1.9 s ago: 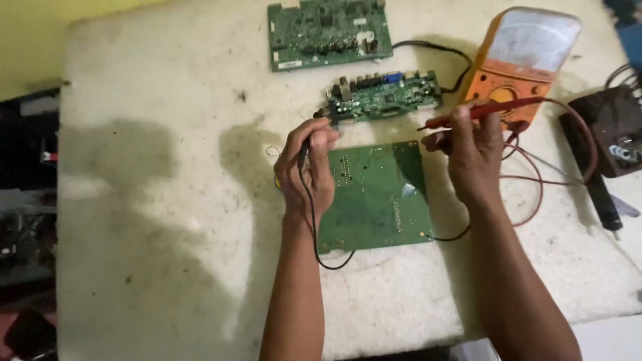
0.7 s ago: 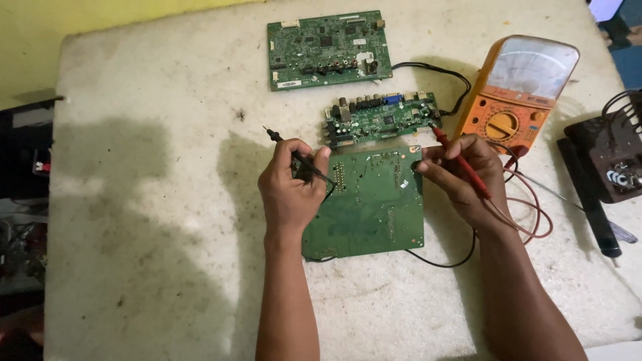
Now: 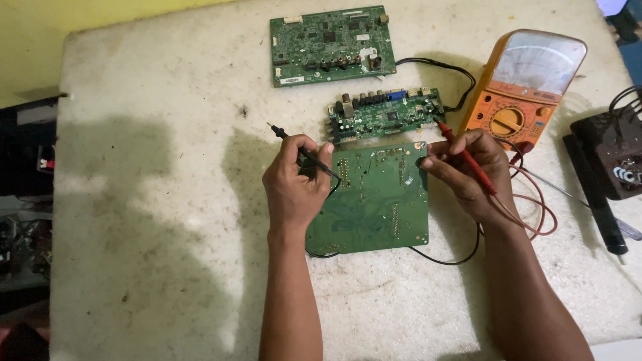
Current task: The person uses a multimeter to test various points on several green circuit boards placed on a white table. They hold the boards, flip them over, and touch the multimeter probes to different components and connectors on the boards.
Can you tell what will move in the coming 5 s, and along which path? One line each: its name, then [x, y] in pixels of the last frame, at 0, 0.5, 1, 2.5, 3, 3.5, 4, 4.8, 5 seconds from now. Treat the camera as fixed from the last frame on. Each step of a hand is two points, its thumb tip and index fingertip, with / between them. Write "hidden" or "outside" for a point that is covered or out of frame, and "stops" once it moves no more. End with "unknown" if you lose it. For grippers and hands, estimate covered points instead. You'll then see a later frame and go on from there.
black multimeter probe: [300, 149] [300, 145] [330, 143] [299, 147] stops
left hand: [328, 147]/[314, 150] [331, 145]/[317, 148] [363, 146]/[346, 150] [321, 148]/[315, 148] stops

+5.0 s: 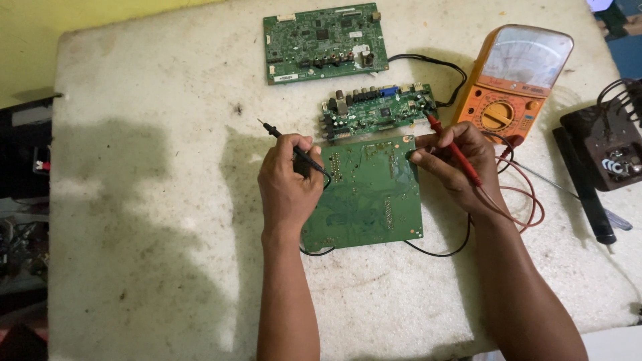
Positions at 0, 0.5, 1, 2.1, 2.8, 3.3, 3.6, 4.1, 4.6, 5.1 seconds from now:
large green circuit board with white label: [362, 194] [358, 194] [387, 199] [382, 241] [384, 240] [385, 240] [407, 211] [362, 78] [375, 103] [372, 109]
red multimeter probe: [454, 150] [444, 150] [506, 194] [478, 280] [478, 275] [478, 274] [514, 242] [496, 183] [479, 127] [473, 126]
black multimeter probe: [291, 145] [278, 148] [263, 197] [308, 264] [311, 276] [313, 277] [307, 251] [286, 147] [209, 143] [231, 132]
left hand: [311, 148]/[305, 148] [303, 153]/[290, 151] [311, 214]/[277, 213] [334, 261]/[317, 263] [339, 275]/[323, 278] [335, 279]/[327, 283] [330, 251]/[317, 256] [300, 135]/[284, 145] [198, 165]/[234, 130] [281, 127]/[278, 102]
right hand: [414, 158]/[440, 145] [405, 183]/[433, 146] [452, 200]/[503, 194] [441, 283]/[450, 269] [446, 278]/[455, 266] [445, 277]/[457, 265] [470, 232]/[490, 210] [447, 111]/[431, 88] [458, 128]/[434, 103] [450, 138]/[424, 116]

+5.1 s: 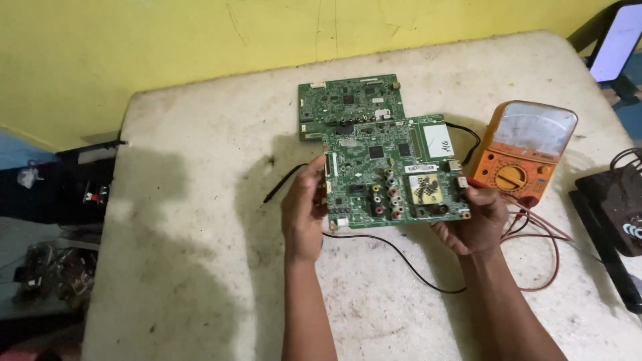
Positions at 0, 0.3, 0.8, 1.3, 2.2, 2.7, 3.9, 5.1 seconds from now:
large green circuit board with white label: [395, 171] [383, 169] [379, 171] [373, 174] [374, 180] [372, 178] [375, 180] [367, 179]
red multimeter probe: [488, 191] [483, 188] [474, 185] [469, 186] [472, 190] [470, 193] [464, 191] [457, 185]
left hand: [314, 185]/[312, 163] [328, 187]/[310, 155] [316, 188]/[316, 161] [301, 194]/[305, 174] [307, 184]/[297, 150] [301, 181]/[299, 161] [300, 181]/[304, 147] [286, 179]/[304, 152]
right hand: [468, 199]/[443, 178] [455, 171]/[435, 164] [446, 171]/[430, 159] [439, 175]/[430, 159] [438, 178]/[423, 156] [435, 180]/[425, 159] [439, 183]/[423, 149] [435, 185]/[426, 153]

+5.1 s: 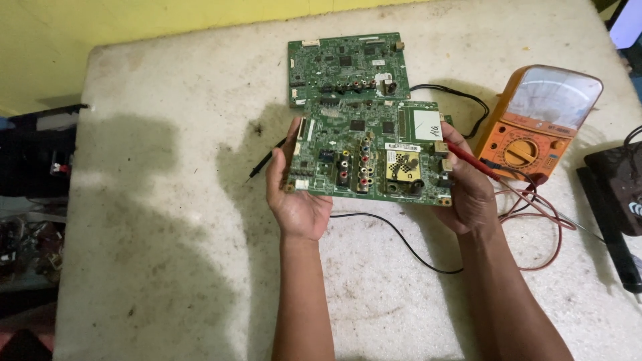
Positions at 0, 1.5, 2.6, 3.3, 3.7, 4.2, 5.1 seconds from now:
left hand: [276, 149]/[297, 119] [277, 146]/[288, 120] [295, 154]/[304, 147] [291, 150]/[299, 157] [290, 147]/[300, 153] [288, 151]/[292, 143] [294, 150]/[298, 131]
right hand: [447, 159]/[436, 122] [450, 165]/[466, 123] [440, 166]/[467, 127] [442, 164]/[469, 128] [439, 170]/[461, 139] [435, 172]/[460, 144] [445, 184]/[467, 156]

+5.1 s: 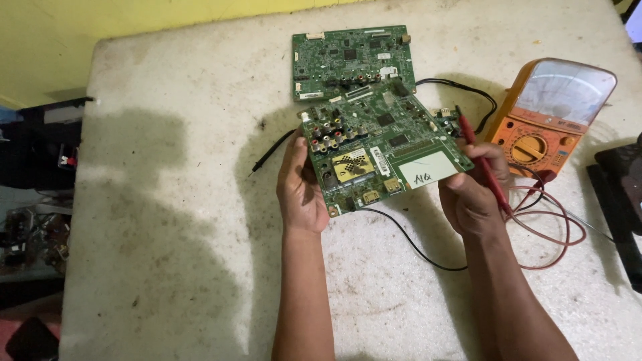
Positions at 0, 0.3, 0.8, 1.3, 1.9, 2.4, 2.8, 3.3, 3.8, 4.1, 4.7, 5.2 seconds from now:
large green circuit board with white label: [380, 146] [389, 148] [385, 152] [383, 149] [399, 152] [398, 150] [396, 151] [394, 151] [391, 146] [389, 148] [384, 155] [383, 150]
left hand: [297, 144]/[302, 125] [305, 148]/[309, 128] [304, 141]/[307, 118] [303, 143]/[303, 118] [310, 149]/[317, 125] [316, 145]/[323, 118] [315, 145]/[321, 117] [317, 144]/[324, 116] [312, 146]/[310, 117] [310, 150]/[308, 118] [318, 154]/[306, 123] [322, 163]/[310, 129]
right hand: [451, 180]/[474, 152] [443, 189]/[467, 145] [435, 197]/[462, 154] [432, 197]/[459, 155] [450, 185]/[479, 151] [451, 187]/[475, 153] [448, 188]/[474, 155] [448, 190]/[475, 155] [436, 194]/[471, 152] [431, 200]/[465, 161] [457, 191]/[460, 161] [453, 160]/[459, 139]

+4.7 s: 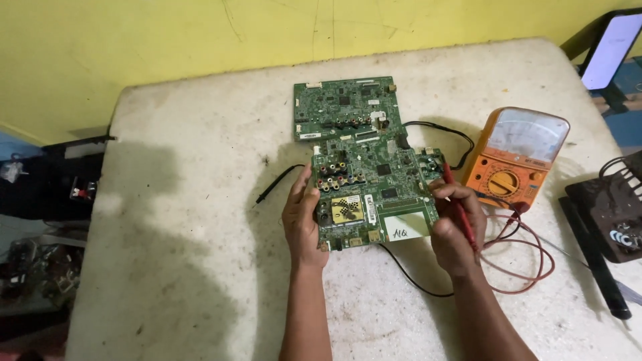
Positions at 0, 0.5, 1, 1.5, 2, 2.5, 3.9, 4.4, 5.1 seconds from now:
large green circuit board with white label: [373, 189] [373, 183] [373, 179] [372, 189] [375, 189] [367, 190] [366, 211] [353, 207] [359, 202]
left hand: [315, 188]/[304, 161] [319, 195]/[308, 165] [321, 198]/[312, 163] [317, 188]/[312, 158] [304, 190]/[308, 162] [254, 226]/[304, 154] [268, 185]/[329, 160] [257, 185]/[310, 156] [269, 190]/[316, 163]
right hand: [438, 220]/[441, 194] [434, 193]/[439, 174] [432, 195]/[440, 175] [430, 194]/[431, 176] [435, 197]/[434, 184] [426, 221]/[439, 201] [415, 235]/[444, 199] [439, 220]/[438, 190] [424, 210]/[431, 210]

